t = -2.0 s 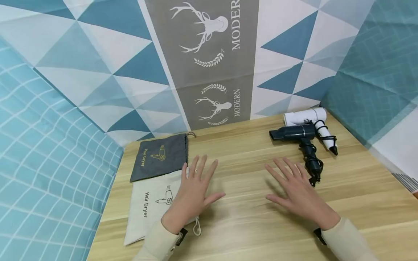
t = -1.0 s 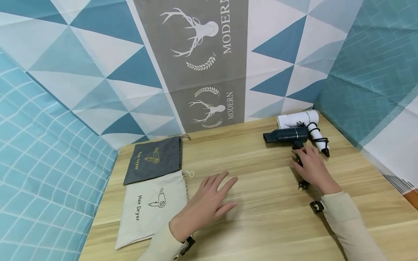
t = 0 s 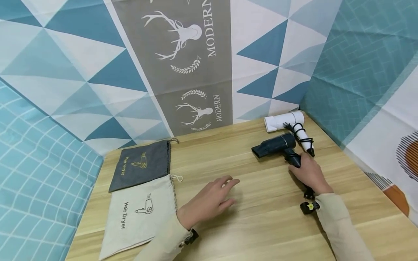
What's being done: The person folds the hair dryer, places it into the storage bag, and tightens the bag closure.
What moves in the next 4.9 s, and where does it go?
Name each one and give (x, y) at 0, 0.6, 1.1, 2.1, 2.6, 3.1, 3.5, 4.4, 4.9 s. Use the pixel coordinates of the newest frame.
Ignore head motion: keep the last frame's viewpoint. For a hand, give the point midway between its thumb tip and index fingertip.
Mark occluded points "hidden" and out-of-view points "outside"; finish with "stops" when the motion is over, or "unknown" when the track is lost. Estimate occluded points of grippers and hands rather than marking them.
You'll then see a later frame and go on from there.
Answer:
dark teal hair dryer: (284, 146) (272, 145) (273, 145) (268, 148) (259, 151) (245, 154) (227, 159) (183, 161) (173, 155)
left hand: (235, 191) (236, 172) (245, 148) (259, 144) (250, 150) (236, 154) (219, 157) (180, 146) (164, 141)
right hand: (293, 161) (279, 160) (280, 159) (277, 163) (270, 166) (256, 169) (241, 169) (209, 168) (220, 148)

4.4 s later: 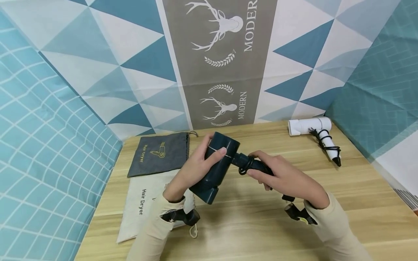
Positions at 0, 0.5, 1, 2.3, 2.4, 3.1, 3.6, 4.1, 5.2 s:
dark teal hair dryer: (227, 159) (220, 152) (229, 161) (233, 166) stops
left hand: (219, 143) (205, 136) (217, 144) (224, 147) (223, 147) (220, 148) (220, 148) (219, 150) (216, 149)
right hand: (246, 168) (261, 149) (253, 171) (250, 171) (249, 171) (251, 172) (250, 171) (251, 172) (251, 167)

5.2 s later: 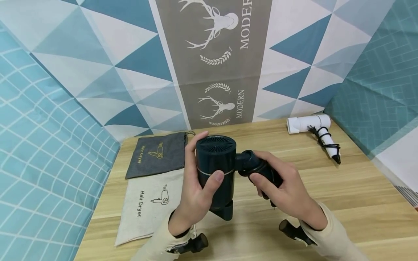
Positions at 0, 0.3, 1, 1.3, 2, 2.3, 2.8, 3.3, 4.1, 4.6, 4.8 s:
dark teal hair dryer: (229, 170) (230, 171) (227, 181) (226, 181) (224, 182) (223, 181) (224, 181) (224, 182) (228, 185) (222, 183) (212, 178)
left hand: (210, 150) (211, 151) (210, 159) (209, 161) (204, 166) (204, 166) (203, 167) (203, 167) (207, 165) (197, 160) (181, 154)
right hand: (246, 168) (247, 170) (241, 180) (240, 180) (239, 180) (239, 179) (239, 179) (240, 176) (243, 175) (238, 166) (238, 162)

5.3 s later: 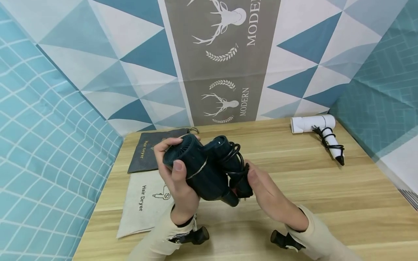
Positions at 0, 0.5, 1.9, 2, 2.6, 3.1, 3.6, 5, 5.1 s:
dark teal hair dryer: (210, 170) (226, 170) (239, 182) (240, 183) (248, 178) (260, 169) stops
beige drawstring bag: (155, 199) (155, 199) (156, 201) (160, 201) (217, 199) (215, 180) (214, 180) (219, 177) (221, 176)
left hand: (174, 150) (192, 148) (188, 196) (191, 200) (238, 227) (241, 198) (239, 195) (221, 147) (223, 145)
right hand: (236, 171) (249, 174) (256, 187) (257, 186) (267, 183) (278, 176) (276, 176) stops

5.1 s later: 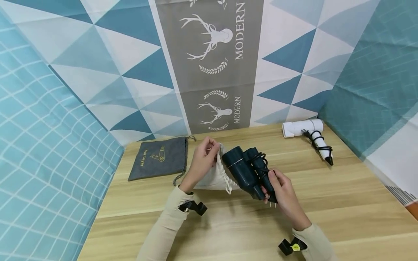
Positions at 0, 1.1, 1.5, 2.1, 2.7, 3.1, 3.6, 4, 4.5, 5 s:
dark teal hair dryer: (248, 170) (244, 172) (240, 179) (235, 185) (237, 182) (235, 188) (234, 189) (237, 188) (237, 189) (231, 183)
beige drawstring bag: (214, 175) (211, 176) (209, 181) (207, 180) (206, 178) (207, 179) (208, 178) (209, 178) (208, 178) (205, 172)
left hand: (215, 147) (215, 158) (217, 158) (218, 158) (221, 167) (223, 165) (227, 169) (227, 172) (228, 173) (216, 164)
right hand: (265, 176) (258, 179) (251, 184) (241, 190) (247, 185) (241, 190) (240, 191) (246, 187) (244, 186) (244, 183)

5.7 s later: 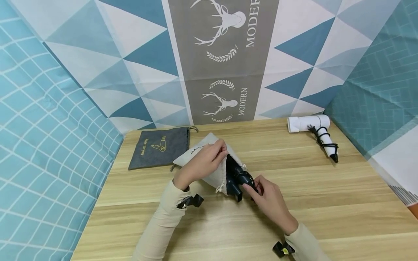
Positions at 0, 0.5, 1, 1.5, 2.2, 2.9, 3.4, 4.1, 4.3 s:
dark teal hair dryer: (236, 177) (238, 183) (249, 191) (251, 190) (253, 194) (239, 185) (224, 187) hidden hidden
beige drawstring bag: (208, 163) (208, 168) (223, 174) (226, 174) (235, 171) (237, 169) (226, 168) (223, 174) (225, 175)
left hand: (223, 154) (235, 165) (247, 178) (246, 180) (252, 180) (231, 170) (222, 176) (228, 197) (232, 202)
right hand: (247, 190) (248, 189) (248, 187) (250, 187) (253, 186) (238, 182) (227, 178) (234, 190) (241, 198)

